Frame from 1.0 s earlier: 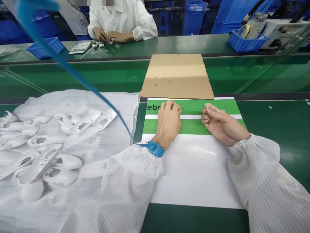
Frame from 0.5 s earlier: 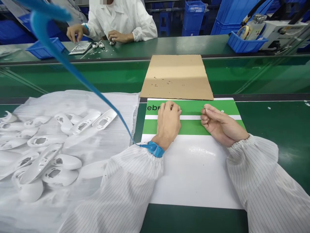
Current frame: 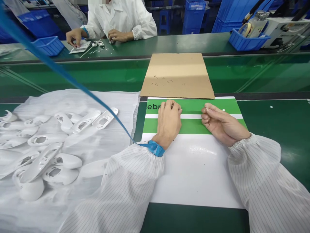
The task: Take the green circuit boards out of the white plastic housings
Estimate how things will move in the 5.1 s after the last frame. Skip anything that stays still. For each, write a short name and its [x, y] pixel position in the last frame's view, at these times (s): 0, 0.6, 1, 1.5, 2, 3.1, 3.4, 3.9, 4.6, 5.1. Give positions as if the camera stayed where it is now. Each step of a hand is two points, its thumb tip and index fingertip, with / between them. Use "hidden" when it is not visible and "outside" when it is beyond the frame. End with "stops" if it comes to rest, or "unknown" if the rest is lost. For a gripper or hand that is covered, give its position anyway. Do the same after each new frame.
right hand: [207, 110]/[207, 107] [206, 110]/[208, 108] [207, 109]/[208, 108] [207, 109]/[207, 108] [204, 112]/[202, 108] [211, 111]/[210, 101] [211, 112]/[210, 100] [215, 114]/[207, 106] [213, 114]/[208, 107] [213, 114]/[207, 107]

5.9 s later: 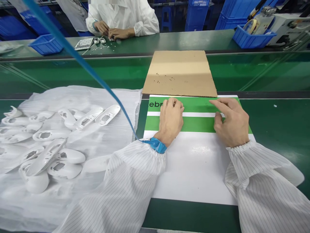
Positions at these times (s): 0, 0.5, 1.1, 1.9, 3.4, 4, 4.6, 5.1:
left hand: [181, 108]/[182, 109] [180, 108]/[182, 109] [181, 108]/[182, 109] [181, 108]/[182, 109] [181, 108]/[182, 109] [181, 108]/[183, 103] [182, 88]/[176, 91] [169, 63]/[164, 61]
right hand: [221, 112]/[209, 101] [220, 113]/[208, 103] [214, 112]/[208, 105] [218, 117]/[211, 95] [208, 113]/[215, 88] [204, 112]/[214, 89] [198, 116]/[196, 107] [197, 115]/[195, 105]

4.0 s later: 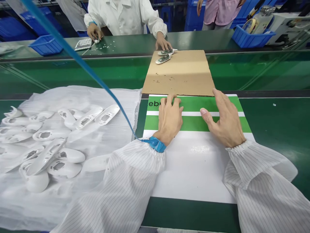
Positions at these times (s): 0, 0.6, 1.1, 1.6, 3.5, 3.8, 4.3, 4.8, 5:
white housing with green circuit board: [163, 60] [163, 60] [163, 60] [165, 62] [188, 151] [190, 146] [191, 145] [193, 152] [198, 153]
white plastic cover shell: [89, 117] hidden hidden hidden [101, 152] [134, 144] [136, 138] [171, 144] [196, 151]
left hand: [180, 107]/[182, 102] [181, 87]/[175, 90] [168, 62]/[163, 59] [172, 50]/[167, 48] [102, 137]/[106, 147] [140, 142]/[143, 131] [138, 144]/[139, 142] [167, 150]/[172, 151] [188, 154]/[194, 153]
right hand: [203, 110]/[212, 87] [197, 115]/[195, 105] [196, 114]/[194, 104] [194, 114]/[193, 103] [199, 158]/[199, 148] [205, 151]/[203, 144] [206, 148]/[204, 146] [208, 157]/[204, 148] [208, 155]/[204, 149]

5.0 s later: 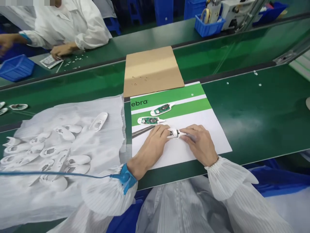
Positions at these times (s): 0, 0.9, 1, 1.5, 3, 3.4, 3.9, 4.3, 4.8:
white housing with green circuit board: [173, 135] [177, 135] [178, 134] [176, 138] [172, 138] [171, 137] [173, 152] [172, 137] [192, 62]
white plastic cover shell: [172, 133] [179, 133] [179, 133] [176, 137] [172, 137] [170, 136] [173, 151] [172, 135] [192, 61]
left hand: [168, 137]/[171, 136] [174, 136]/[176, 131] [174, 135]/[175, 132] [182, 141]/[181, 132] [177, 130]/[180, 129] [173, 130]/[175, 134] [171, 150]/[173, 148] [166, 147]/[166, 134] [145, 162]/[148, 151]
right hand: [182, 134]/[180, 131] [183, 135]/[181, 131] [181, 134]/[179, 130] [177, 136]/[175, 129] [181, 140]/[175, 137] [179, 140]/[173, 135] [184, 147]/[177, 143] [185, 136]/[178, 133] [190, 65]/[192, 69]

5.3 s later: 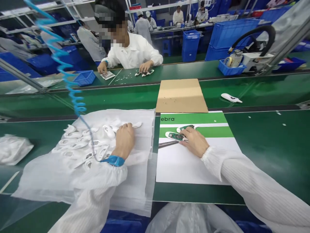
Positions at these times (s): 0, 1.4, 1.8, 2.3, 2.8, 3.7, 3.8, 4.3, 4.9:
white housing with green circuit board: [175, 136] [187, 155] [187, 156] [187, 154] [189, 156] [190, 159] [189, 155] [188, 159] [193, 167]
white plastic cover shell: [133, 126] [185, 153] [186, 154] [186, 153] [188, 154] [189, 158] [189, 155] [188, 157] [193, 165]
left hand: [134, 128]/[133, 127] [185, 157]/[189, 154] [185, 157]/[190, 152] [194, 159]/[192, 146] [191, 160]/[192, 153] [196, 145]/[195, 142] [195, 143]/[193, 145] [190, 161]/[186, 154] [197, 172]/[193, 168]
right hand: [182, 142]/[180, 135] [198, 157]/[194, 152] [197, 157]/[194, 154] [191, 156]/[188, 148] [192, 156]/[190, 149] [193, 158]/[191, 153] [194, 157]/[191, 154] [195, 161]/[196, 154] [198, 166]/[197, 156]

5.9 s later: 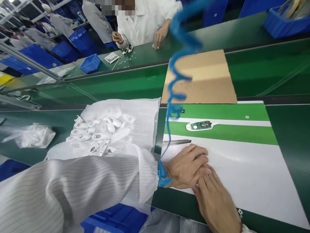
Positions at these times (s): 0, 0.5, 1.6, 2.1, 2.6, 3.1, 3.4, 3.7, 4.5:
white housing with green circuit board: hidden hidden outside [229, 231] [231, 187] [274, 71] [287, 78] stops
white housing with green circuit board: [200, 126] [200, 126] [200, 126] [200, 126] [200, 126] [200, 126] [200, 126] [190, 157] [194, 155]
white plastic cover shell: hidden hidden outside [230, 232] [232, 186] [275, 70] [287, 76] stops
left hand: [209, 170]/[208, 165] [209, 168]/[208, 165] outside/[246, 204] [209, 193]/[209, 184] [201, 173]/[200, 157] [183, 165]/[185, 149] [184, 165]/[187, 151] [137, 153]/[142, 147] [145, 127]/[142, 126]
right hand: [194, 185]/[193, 174] [198, 185]/[194, 175] [213, 203]/[216, 192] [238, 219]/[238, 197] [239, 174]/[236, 159] [282, 66]/[283, 62] [222, 104]/[221, 100] [202, 158]/[198, 151] [210, 164]/[207, 154]

